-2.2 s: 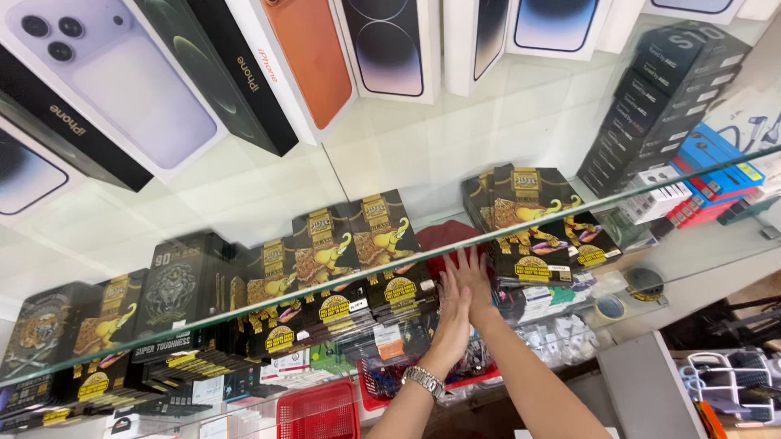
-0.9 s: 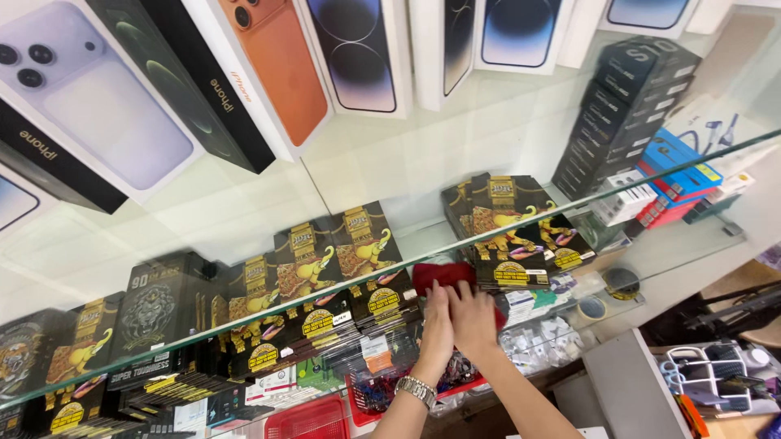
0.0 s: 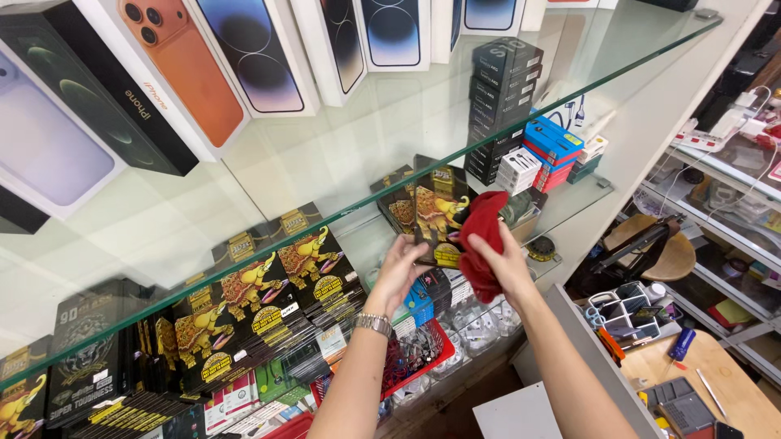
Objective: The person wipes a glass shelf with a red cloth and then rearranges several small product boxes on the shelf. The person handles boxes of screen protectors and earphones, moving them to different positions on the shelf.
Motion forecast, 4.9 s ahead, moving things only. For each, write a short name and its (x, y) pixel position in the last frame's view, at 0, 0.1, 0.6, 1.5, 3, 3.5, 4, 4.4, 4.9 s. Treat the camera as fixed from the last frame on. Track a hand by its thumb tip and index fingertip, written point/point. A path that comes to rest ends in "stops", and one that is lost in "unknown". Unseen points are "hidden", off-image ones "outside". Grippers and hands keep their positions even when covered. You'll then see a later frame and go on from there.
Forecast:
red cloth: (483, 241) (487, 257) (495, 229) (504, 260) (536, 261) (485, 246) (440, 233) (442, 209) (442, 209)
black and gold elephant screen protector box: (442, 217) (450, 219) (470, 280) (471, 264) (450, 259) (479, 290) (506, 245) (473, 293) (428, 305)
left hand: (425, 245)/(422, 239) (438, 262)/(439, 243) (460, 261)/(473, 267) (480, 286)/(476, 280) (430, 244)/(440, 241) (471, 266)/(475, 261) (433, 218)/(419, 195) (383, 217)/(392, 211) (380, 306)/(388, 310)
right hand: (480, 238)/(487, 219) (471, 253)/(488, 224) (471, 246)/(485, 219) (521, 237)/(522, 231) (550, 244)/(549, 232) (515, 284)/(509, 271) (532, 265)/(525, 262) (509, 297)/(501, 296) (450, 303)/(451, 309)

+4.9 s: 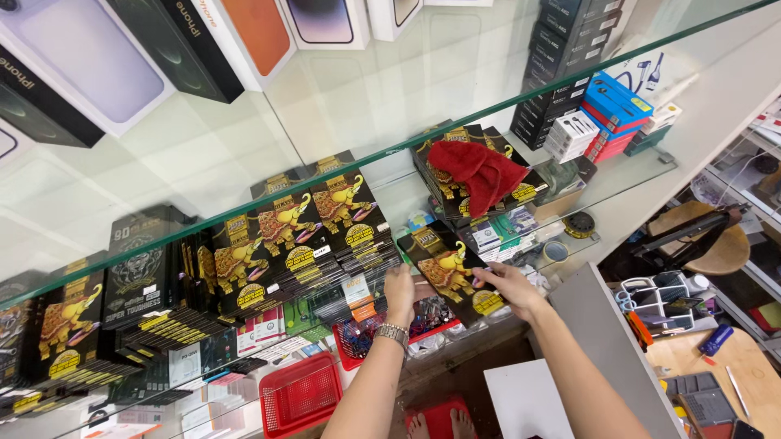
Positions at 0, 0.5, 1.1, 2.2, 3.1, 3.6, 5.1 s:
red cloth: (478, 172) (478, 172) (478, 172) (451, 199) (521, 195) (535, 209) (541, 231)
black and gold elephant screen protector box: (451, 271) (424, 242) (406, 210) (400, 205) stops
black and gold elephant screen protector box: (456, 178) (456, 178) (456, 178) (451, 202) (522, 250) (524, 225) (479, 209)
left hand: (404, 265)/(411, 271) (412, 273)/(406, 268) (430, 254)/(409, 228) (425, 180)/(444, 183) (528, 231)/(527, 212) (531, 237)/(531, 224) (473, 206)/(479, 199)
right hand: (475, 271)/(475, 277) (426, 266)/(425, 235) (427, 258)/(420, 223) (450, 221)/(453, 188) (539, 208)/(553, 190) (555, 231)/(542, 203) (524, 249)/(538, 229)

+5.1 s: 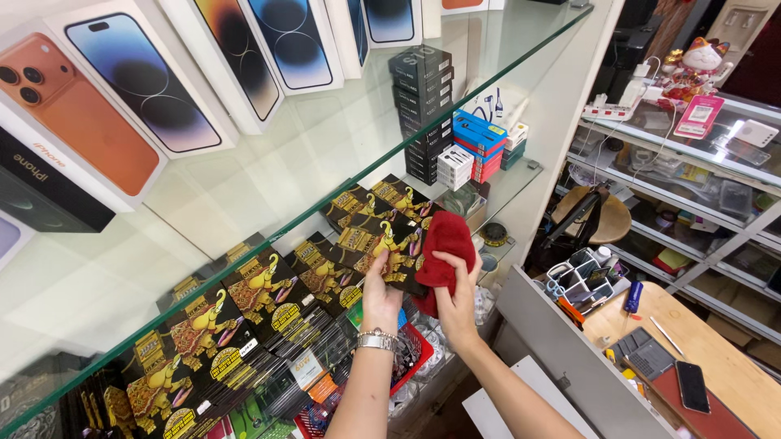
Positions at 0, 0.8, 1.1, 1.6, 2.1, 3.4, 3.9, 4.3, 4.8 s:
red cloth: (445, 254) (422, 197) (424, 202) (424, 202) (424, 202) (429, 186) (396, 218) (410, 262) (434, 242)
black and gold elephant screen protector box: (388, 251) (360, 269) (359, 286) (338, 268) (330, 268) (322, 268) stops
black and gold elephant screen protector box: (354, 212) (354, 212) (354, 212) (354, 212) (354, 212) (360, 213) (391, 245) (412, 299) (419, 269)
left hand: (387, 249)/(391, 240) (349, 271)/(336, 265) (350, 287)/(348, 285) (347, 306)/(360, 306) (340, 306)/(358, 304) (361, 240)/(357, 240) (378, 249)/(382, 244) (412, 271)/(402, 245) (431, 286)/(425, 253)
right hand: (434, 275)/(439, 254) (415, 222)/(421, 226) (391, 282)/(384, 281) (374, 293)/(377, 267) (373, 290)/(358, 263) (442, 194)/(450, 191) (395, 234)/(390, 198) (416, 277)/(406, 246) (445, 241)/(441, 225)

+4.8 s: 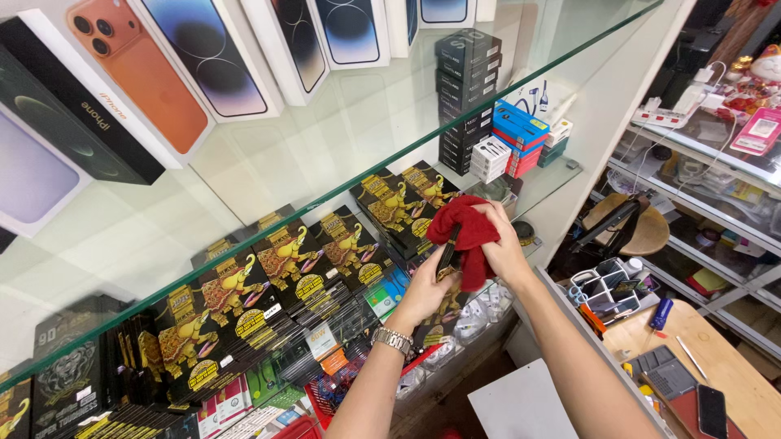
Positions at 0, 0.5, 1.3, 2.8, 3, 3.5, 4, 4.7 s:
red cloth: (466, 234) (452, 241) (454, 270) (424, 226) (474, 207) (463, 236) (457, 240) (455, 231)
black and gold elephant screen protector box: (449, 259) (430, 260) (392, 266) (223, 302) stops
thick stack of black and gold elephant boxes: (393, 210) (393, 210) (393, 210) (393, 210) (393, 210) (402, 202) (405, 201) (396, 192)
left hand: (457, 278)/(454, 245) (428, 252)/(416, 233) (356, 247)/(343, 247) (358, 244)/(349, 228) (396, 236)/(393, 243) (405, 218)/(408, 231) (409, 212)/(389, 238) (402, 209)/(386, 219)
right hand: (477, 235)/(474, 218) (456, 271)/(452, 236) (451, 263)/(450, 242) (425, 223)/(436, 198) (477, 200)/(492, 182) (470, 228)/(463, 223) (461, 226)/(462, 223) (460, 207)/(447, 208)

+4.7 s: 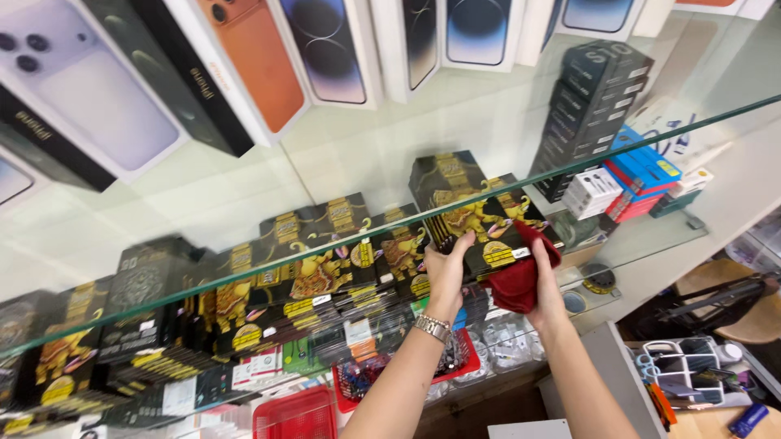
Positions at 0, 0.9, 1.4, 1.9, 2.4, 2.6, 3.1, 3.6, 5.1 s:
red cloth: (522, 271) (425, 264) (474, 250) (469, 242) (466, 235) (479, 250) (476, 255) (594, 274) (539, 206)
thick stack of black and gold elephant boxes: (470, 217) (316, 248) (309, 233) stops
thin stack of black and gold elephant boxes: (520, 207) (520, 207) (520, 207) (520, 207) (520, 207) (520, 207) (520, 207) (520, 207) (482, 210)
left hand: (471, 233)/(449, 235) (297, 257)/(304, 261) (364, 248)/(349, 231) (437, 267)/(433, 242) (435, 259)/(437, 245) (435, 259)/(437, 240) (434, 262)/(429, 246) (484, 252)/(472, 245) (475, 233)/(441, 235)
right hand: (537, 246)/(520, 240) (421, 246)/(426, 232) (458, 255)/(478, 223) (454, 263)/(450, 234) (447, 246)/(447, 228) (459, 263)/(458, 242) (454, 268)/(452, 247) (597, 262)/(608, 253) (518, 213)/(527, 196)

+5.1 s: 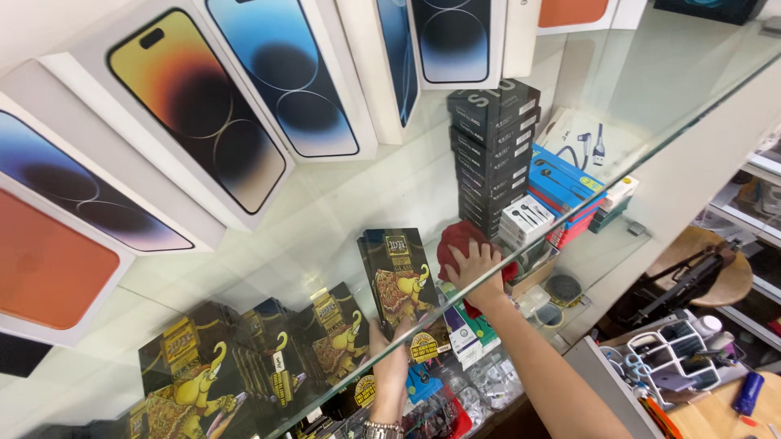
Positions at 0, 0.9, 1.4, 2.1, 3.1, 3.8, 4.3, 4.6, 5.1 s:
red cloth: (469, 256) (506, 317) (539, 322) (491, 343) (548, 365) (539, 343) (516, 306) (459, 412) (538, 368)
thin stack of black and gold elephant boxes: (405, 293) (386, 316) (405, 320) (483, 423) (454, 333) (405, 335) (404, 346) (435, 406) outside
black and gold elephant screen protector box: hidden hidden hidden hidden hidden (485, 314) (461, 328) stops
left hand: (406, 318)/(374, 320) (381, 336)/(356, 335) (398, 333)/(384, 327) (462, 378)/(464, 377) (429, 335)/(442, 340) (393, 338)/(373, 332) (386, 355)/(371, 348) (402, 355)/(419, 341) outside/(471, 397)
right hand: (450, 269)/(454, 247) (488, 326)/(492, 307) (522, 313)/(530, 301) (480, 367)/(477, 338) (553, 337)/(544, 321) (527, 322)/(525, 304) (504, 318)/(513, 293) (426, 397)/(421, 358) (522, 343)/(526, 317)

